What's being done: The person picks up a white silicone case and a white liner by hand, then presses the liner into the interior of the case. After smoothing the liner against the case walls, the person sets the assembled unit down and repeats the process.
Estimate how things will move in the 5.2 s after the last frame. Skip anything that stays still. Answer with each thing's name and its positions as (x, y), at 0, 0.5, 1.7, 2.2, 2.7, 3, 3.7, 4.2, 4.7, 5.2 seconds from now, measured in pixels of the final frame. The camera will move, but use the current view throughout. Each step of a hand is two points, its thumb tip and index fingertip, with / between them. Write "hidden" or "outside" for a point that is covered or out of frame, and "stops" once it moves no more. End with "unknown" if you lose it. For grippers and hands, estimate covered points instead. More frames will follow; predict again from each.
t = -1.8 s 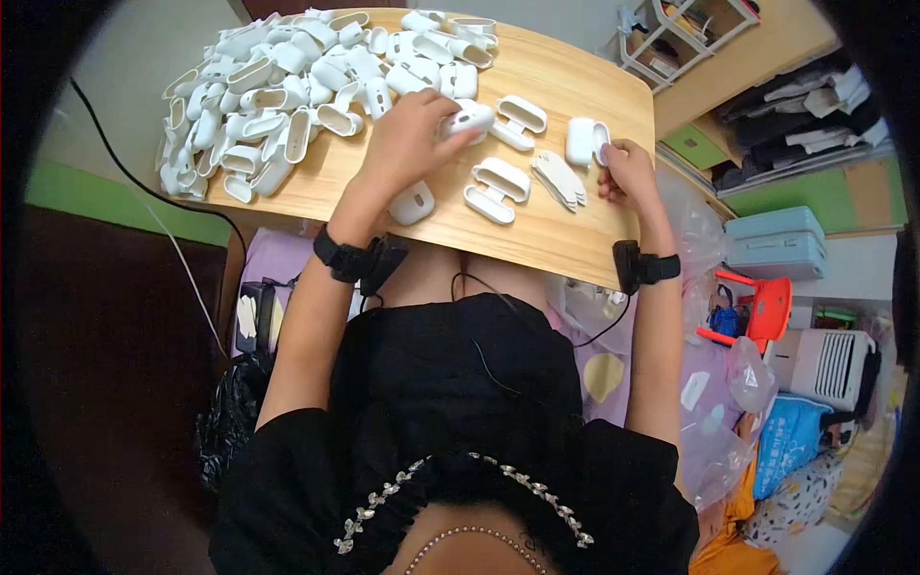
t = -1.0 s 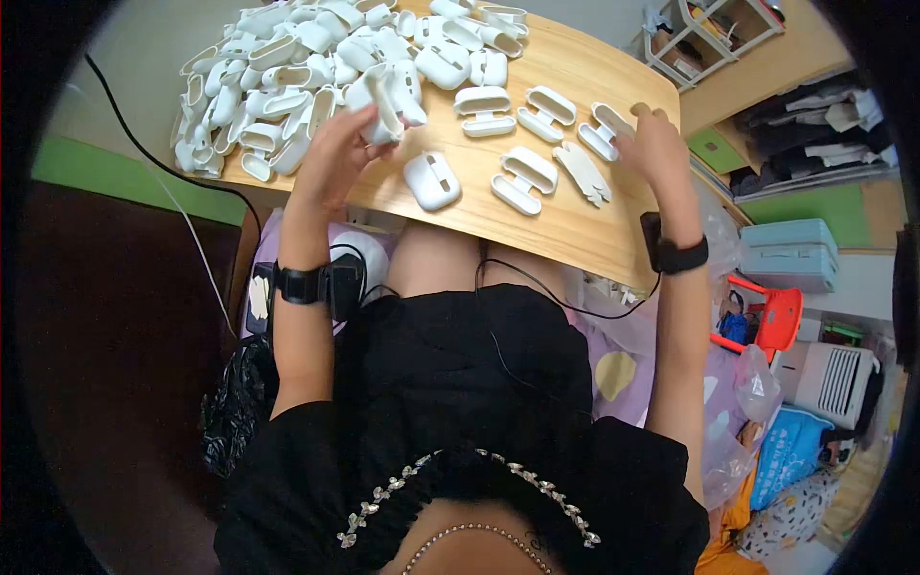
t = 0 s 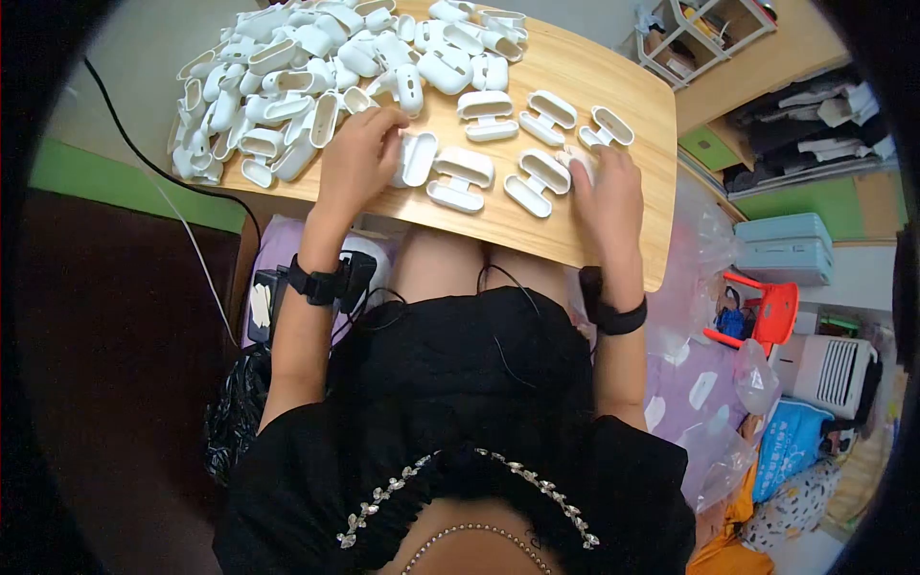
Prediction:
white silicone earbud case: (607, 131) (607, 131) (631, 77) outside outside outside (665, 17) (660, 27) (639, 54) (649, 33)
white silicone earbud case: (407, 158) (419, 144) hidden hidden hidden hidden hidden hidden hidden hidden
thin white liner: (578, 162) (578, 162) (599, 171) (677, 11) outside outside (650, 53) (659, 45) (638, 69) (644, 46)
left hand: (399, 135)/(401, 127) (417, 159)/(434, 138) (633, 81)/(631, 72) outside outside outside outside (642, 31)/(636, 20) (626, 57)/(625, 45) (622, 34)/(633, 24)
right hand: (584, 164)/(596, 154) (591, 188)/(597, 168) (608, 187)/(609, 184) (681, 56)/(694, 27) (608, 30)/(605, 2) (606, 20)/outside (666, 44)/(675, 34) (674, 46)/(684, 38) (652, 73)/(654, 56) (667, 59)/(666, 40)

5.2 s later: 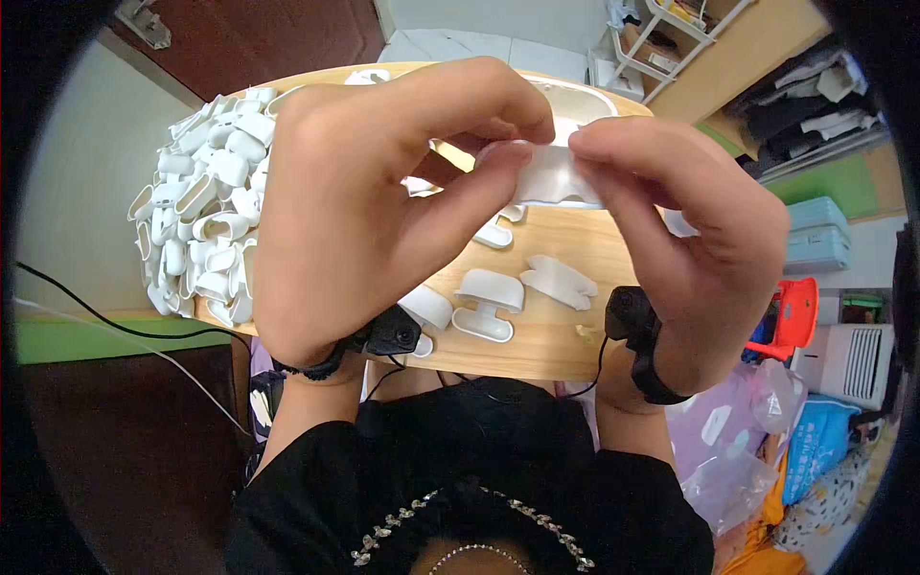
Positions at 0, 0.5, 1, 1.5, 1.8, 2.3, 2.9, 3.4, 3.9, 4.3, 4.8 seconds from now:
white silicone earbud case: (561, 141) (637, 124) (692, 145) (683, 148) (681, 145) (619, 143) (614, 153) (611, 139) (630, 107) (632, 174) (754, 201)
thin white liner: (551, 175) (644, 193) (690, 227) (688, 202) (679, 216) (624, 187) (617, 175) (613, 162) (637, 153) (645, 177) (765, 221)
left hand: (508, 161)/(525, 132) (571, 261)/(550, 196) (588, 276)/(571, 215) (597, 262)/(591, 200) (588, 233)/(584, 179) (542, 240)/(526, 169) (526, 161)/(541, 128) (551, 158)/(568, 129) (560, 173)/(559, 135) (544, 215)/(568, 169) (521, 206)/(584, 152)
right hand: (605, 173)/(596, 144) (644, 258)/(683, 212) (691, 284)/(718, 251) (677, 259)/(719, 239) (680, 275)/(723, 249) (637, 258)/(701, 204) (640, 195)/(687, 123) (666, 139)/(678, 107) (672, 209)/(708, 152) (667, 213)/(703, 193) (779, 269)/(790, 260)

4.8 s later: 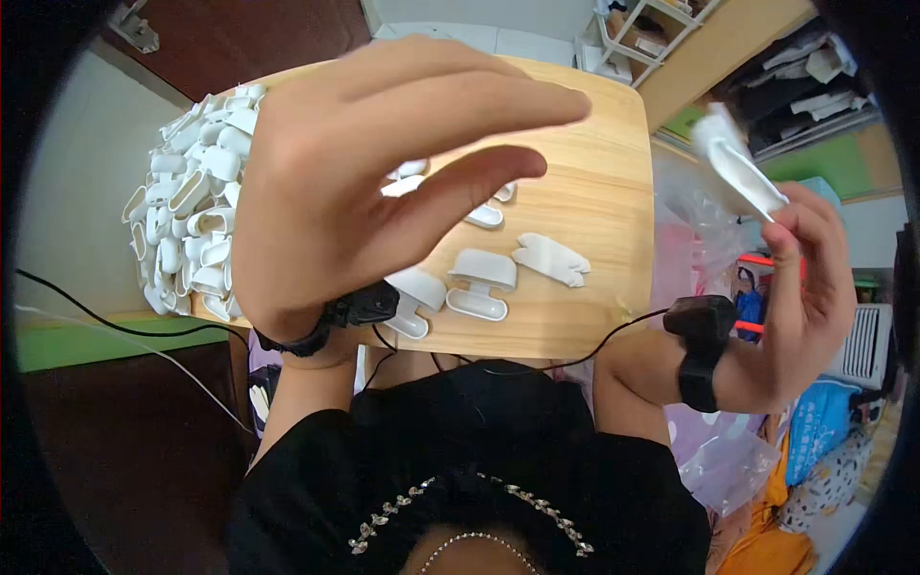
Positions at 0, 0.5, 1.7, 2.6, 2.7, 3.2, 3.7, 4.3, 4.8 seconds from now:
white silicone earbud case: (736, 162) (579, 164) hidden hidden hidden hidden hidden hidden hidden
white silicone earbud case: (490, 207) (490, 207) (490, 207) (510, 182) (509, 164) (547, 128) (548, 169) (586, 180) hidden
thin white liner: (749, 181) (591, 171) hidden hidden hidden hidden hidden hidden hidden
thin white liner: (551, 259) (551, 259) (551, 259) (535, 255) (531, 254) (541, 261) (545, 263) (661, 170) hidden
left hand: (502, 167)/(557, 110) (552, 168)/(533, 145) (463, 189)/(475, 125) (489, 178)/(481, 148) (509, 148)/(494, 135) (537, 60)/(555, 75) (468, 78)/(558, 36) (557, 192)/(578, 129) (560, 200)/outside
right hand: (766, 228)/(776, 219) (620, 210)/(635, 169) (722, 203)/(740, 191) (546, 275)/(554, 257) (548, 270)/(556, 261) (555, 268)/(555, 261) (556, 263)/(553, 255) (659, 176)/(663, 176) (585, 163)/(619, 89)

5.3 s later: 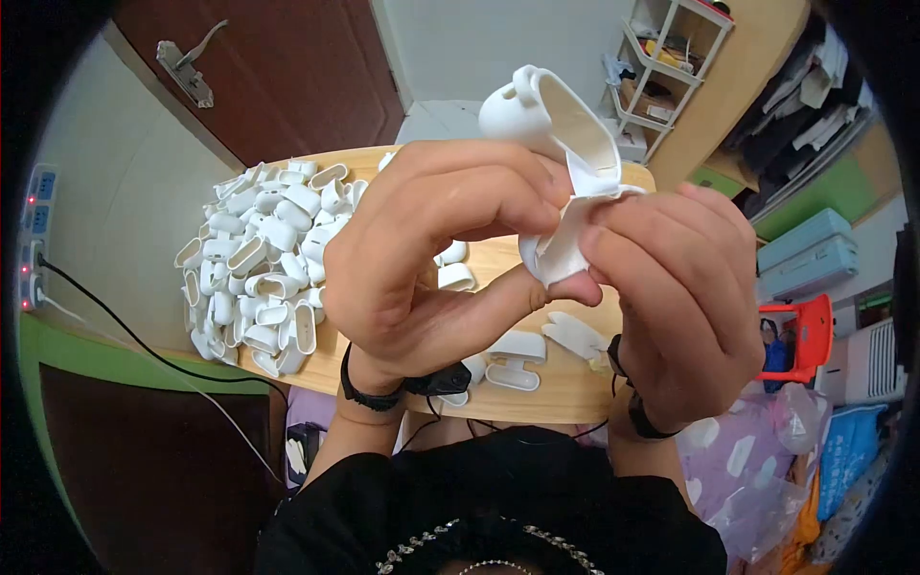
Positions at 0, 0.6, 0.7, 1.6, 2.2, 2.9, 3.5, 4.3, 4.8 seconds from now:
white silicone earbud case: (569, 165) (592, 176) (586, 165) (570, 165) (537, 155) (568, 201) (560, 178) (595, 202) (574, 200)
thin white liner: (566, 241) (573, 230) (572, 207) (579, 195) (550, 181) (571, 240) (562, 200) hidden hidden
left hand: (591, 298)/(537, 210) (585, 281)/(547, 202) (568, 235)/(545, 171) (550, 181)/(541, 143) (506, 176)/(486, 145) (529, 290)/(505, 248) (547, 215)/(536, 165) (527, 213)/(532, 179) (496, 240)/(487, 204)
right hand: (599, 274)/(605, 247) (621, 214)/(629, 171) (625, 194)/(628, 165) (619, 178)/(622, 150) (591, 213)/(593, 174) (591, 271)/(603, 253) (595, 212)/(599, 171) (644, 199)/(642, 172) (474, 207)/(488, 178)

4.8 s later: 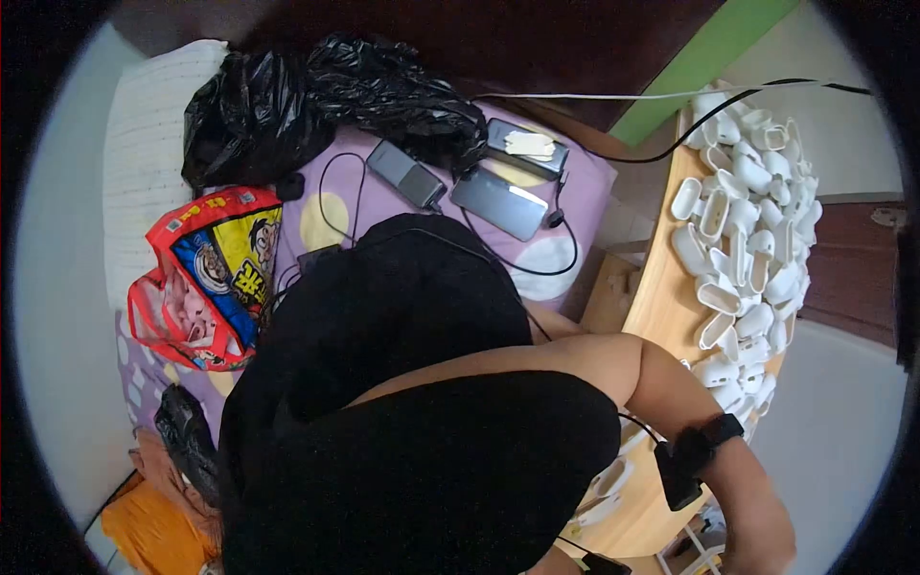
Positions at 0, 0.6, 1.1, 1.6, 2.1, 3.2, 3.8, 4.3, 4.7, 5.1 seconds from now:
left hand: outside outside (770, 538)/(780, 543) (719, 572)/outside outside (715, 571)/outside outside outside (619, 534)/(648, 538) (602, 479)/(653, 486)
right hand: (742, 570)/(745, 570) outside outside outside outside outside outside (558, 572)/outside (519, 556)/outside (584, 519)/(612, 532)

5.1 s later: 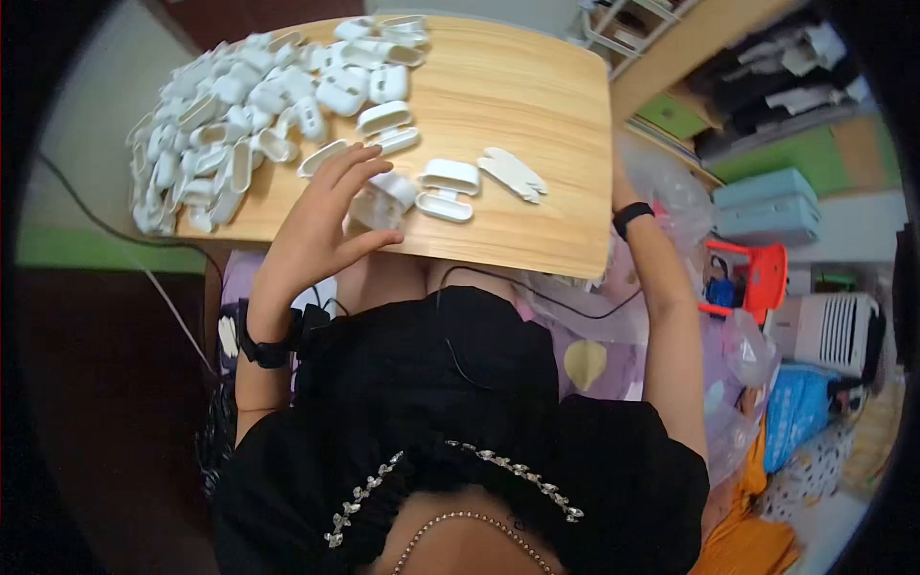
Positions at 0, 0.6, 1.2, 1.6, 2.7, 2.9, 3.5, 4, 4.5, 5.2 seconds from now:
white silicone earbud case: (447, 190) (447, 190) (450, 187) (456, 188) outside outside outside outside (498, 20) (483, 2)
thin white liner: (512, 174) (512, 174) (501, 162) (510, 172) outside outside outside outside (501, 45) (482, 32)
left hand: (394, 234)/(386, 166) (417, 214)/(411, 155) (441, 202)/(443, 152) (421, 204)/(429, 191) outside outside outside outside (488, 23)/(479, 8) (471, 25)/outside
right hand: (577, 161)/(587, 123) (604, 108)/(614, 106) (506, 176)/(512, 167) (515, 174)/(516, 169) outside outside outside outside (524, 25)/(531, 21) (521, 13)/(521, 0)

